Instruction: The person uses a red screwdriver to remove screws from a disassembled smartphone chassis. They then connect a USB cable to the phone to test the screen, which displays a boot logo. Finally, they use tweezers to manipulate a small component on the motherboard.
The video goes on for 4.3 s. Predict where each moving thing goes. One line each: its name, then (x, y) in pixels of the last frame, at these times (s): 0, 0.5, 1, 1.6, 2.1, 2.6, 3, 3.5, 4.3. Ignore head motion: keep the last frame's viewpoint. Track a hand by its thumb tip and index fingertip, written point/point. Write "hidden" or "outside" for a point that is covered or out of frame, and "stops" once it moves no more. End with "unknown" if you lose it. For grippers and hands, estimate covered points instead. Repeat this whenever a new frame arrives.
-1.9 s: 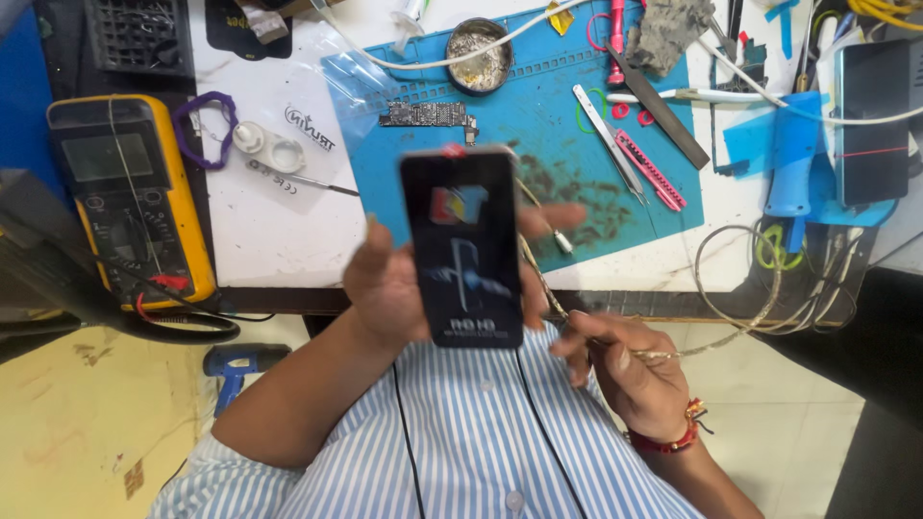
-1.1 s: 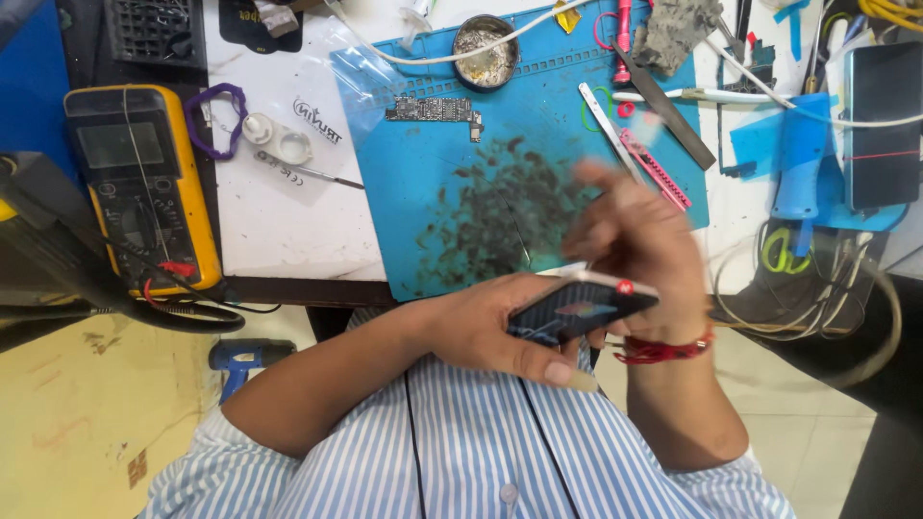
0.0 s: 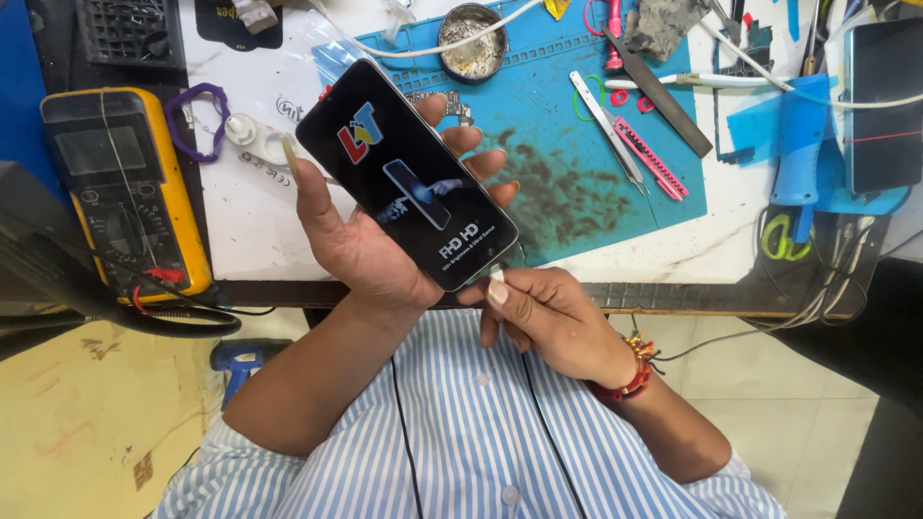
black smartphone with logo screen film: (407, 176) (420, 191) (413, 194) (410, 191) (412, 191) (413, 191) (413, 192) (412, 191) (367, 174)
braided USB charging cable: (714, 340) (713, 338) (703, 341) (692, 341) (693, 338) stops
left hand: (288, 170)/(433, 124) (353, 200)/(467, 140) (305, 196)/(469, 145) (304, 194)/(458, 140) (307, 195)/(459, 141) (310, 197)/(462, 142) (310, 197)/(462, 142) (307, 195)/(462, 141) (265, 181)/(395, 125)
right hand: (494, 283)/(461, 301) (493, 297)/(493, 331) (470, 314)/(471, 313) (471, 300)/(491, 297) (471, 303)/(491, 298) (470, 302)/(494, 303) (472, 303)/(493, 303) (470, 301)/(494, 302) (486, 304)/(494, 296)

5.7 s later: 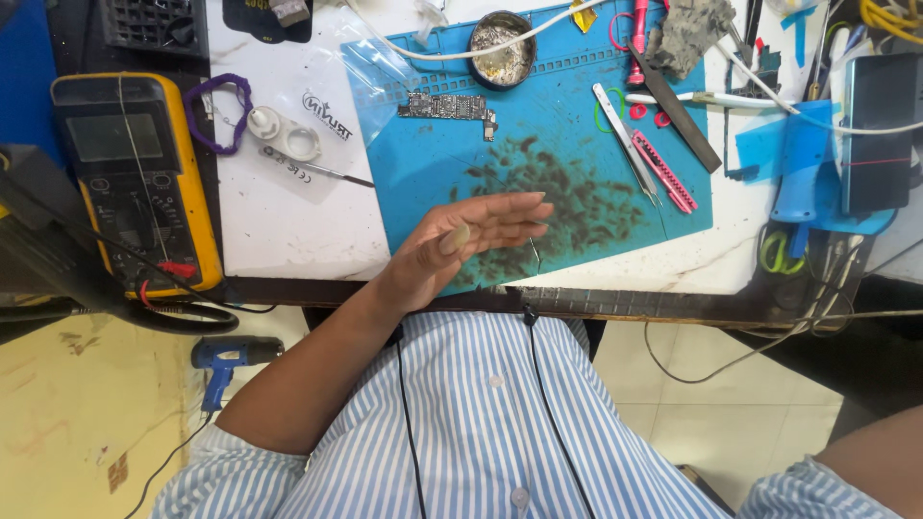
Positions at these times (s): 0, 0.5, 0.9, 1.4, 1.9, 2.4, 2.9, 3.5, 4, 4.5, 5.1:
backless smartphone with red rubber band: (878, 133) (878, 133) (895, 144) (903, 237) (552, 167) (523, 163) (529, 186) (512, 176) (488, 238) (463, 209) (615, 187)
braided USB charging cable: (714, 373) (712, 351) (717, 330) (717, 330) (768, 348) (753, 357) (756, 354) (748, 358) (750, 367) (737, 370) (769, 347)
left hand: (453, 235)/(535, 199) (463, 231)/(538, 197) (465, 236)/(533, 195) (604, 271)/(632, 239) (555, 199)/(576, 173) (541, 203)/(548, 168) (555, 238)/(562, 227) (538, 229)/(544, 217) (396, 226)/(531, 152) (347, 193)/(500, 164) (573, 282)/(565, 167)
right hand: (847, 239)/(868, 228) (838, 210)/(858, 204) (843, 197)/(846, 191) (810, 308)/(882, 305) (645, 275)/(657, 223) (584, 262)/(605, 243) (580, 269)/(616, 246) (575, 279)/(573, 271) (537, 297)/(558, 267) (503, 306)/(520, 282) (623, 271)/(648, 243)

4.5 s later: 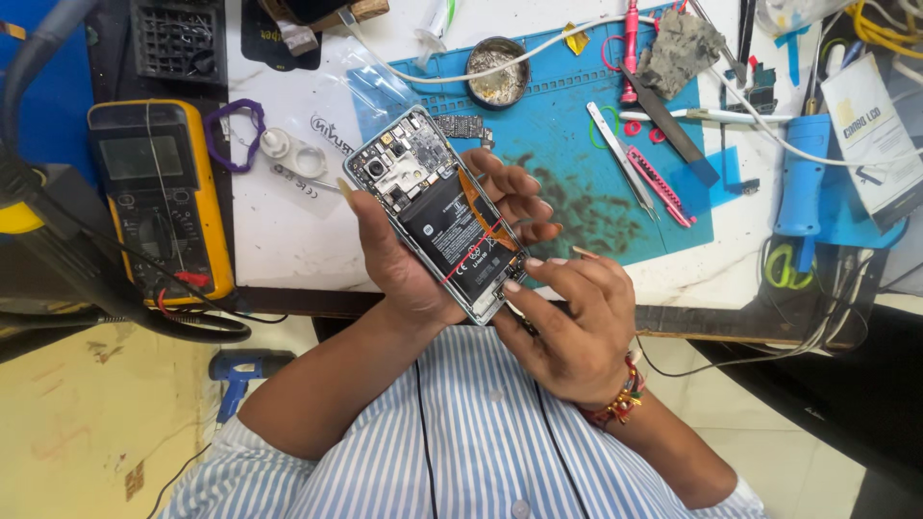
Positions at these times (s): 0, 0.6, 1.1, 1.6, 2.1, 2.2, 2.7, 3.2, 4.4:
backless smartphone with red rubber band: (437, 213) (578, 198) (898, 204) (879, 182) stops
braided USB charging cable: (707, 365) (743, 348) (728, 346) (770, 345) (780, 346) (782, 347) (793, 345) (828, 316) (828, 316)
small phone motherboard: (459, 127) (459, 127) (459, 127) (459, 127) (459, 127) (459, 127) (459, 127) (459, 127) (543, 183)
silver tweezers: (619, 156) (619, 156) (619, 156) (619, 156) (619, 156) (619, 156) (619, 156) (619, 156) (613, 178)
pink utility knife: (659, 186) (659, 186) (659, 186) (659, 186) (659, 186) (659, 186) (659, 186) (659, 186) (638, 176)
left hand: (344, 205)/(485, 176) (558, 286)/(551, 179) (514, 262)/(521, 216) (518, 261)/(526, 219) (516, 254)/(525, 220) (517, 253)/(525, 220) (515, 252)/(523, 221) (481, 223)/(482, 192) (500, 234)/(514, 201)
right hand: (496, 313)/(510, 289) (615, 280)/(638, 251) (886, 262)/(881, 256) (878, 250)/(873, 227) (898, 249)/(882, 240) (901, 251)/(882, 242) (898, 255)/(883, 251) (768, 244)/(774, 229) (621, 210)/(642, 174)

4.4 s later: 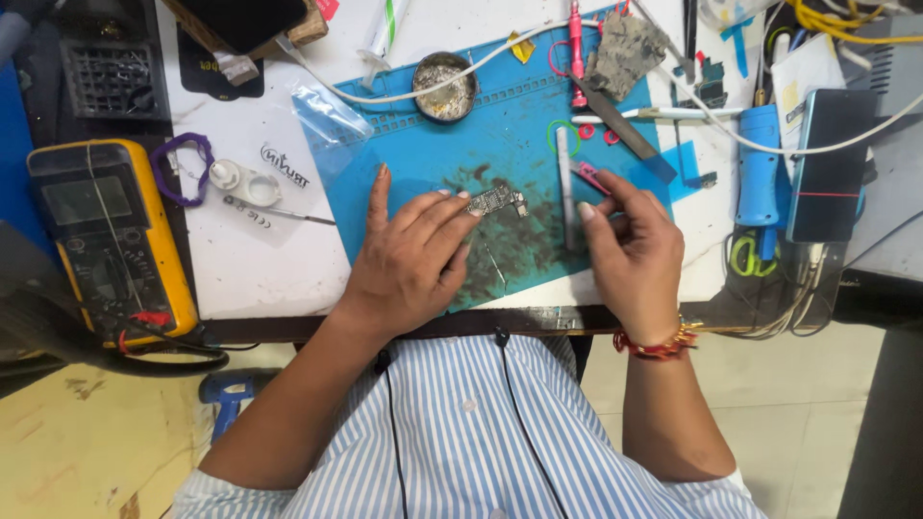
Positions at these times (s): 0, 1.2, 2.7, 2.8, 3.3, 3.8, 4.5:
small phone motherboard: (492, 199) hidden (467, 214) (461, 215) (469, 213) stops
silver tweezers: (565, 185) (558, 182) (551, 245) (540, 240) (543, 247) stops
left hand: (462, 249)/(472, 215) (555, 203)/(536, 152) (445, 237)/(441, 193) (445, 238)/(444, 196) (447, 241)/(445, 207) stops
right hand: (580, 213)/(597, 175) (567, 242)/(567, 210) (514, 232)/(519, 209) (503, 226)/(509, 205) (498, 225)/(505, 216) stops

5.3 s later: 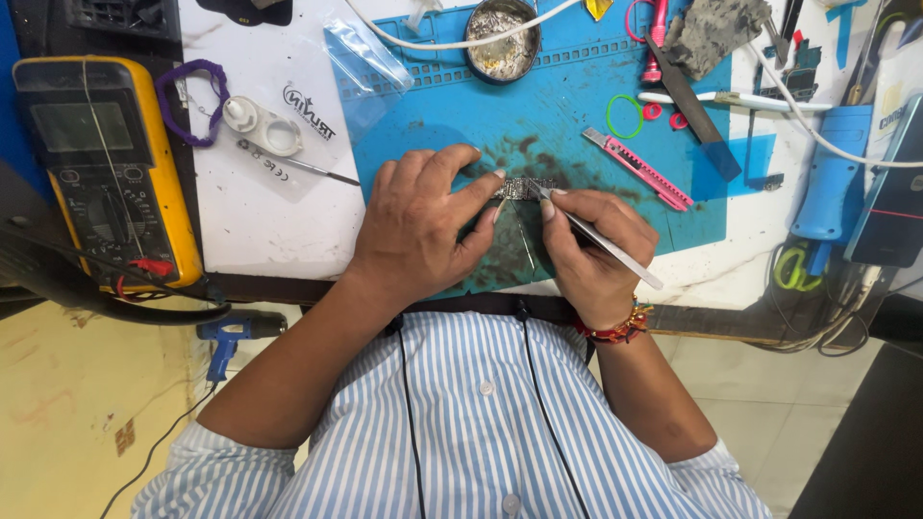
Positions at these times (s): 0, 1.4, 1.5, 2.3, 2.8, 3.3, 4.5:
silver tweezers: (598, 239) (601, 240) (603, 241) (604, 239) (603, 242) (594, 253) (581, 233)
left hand: (491, 215)/(497, 177) (494, 215)/(498, 178) (493, 215)/(497, 177) (492, 212)/(498, 177) (493, 216)/(498, 179) (503, 236)/(507, 220) (508, 235)/(484, 184)
right hand: (552, 205)/(560, 196) (552, 205)/(562, 199) (552, 206)/(562, 200) (553, 206)/(563, 200) (552, 206)/(562, 200) (538, 241)/(558, 223) (561, 214)/(573, 190)

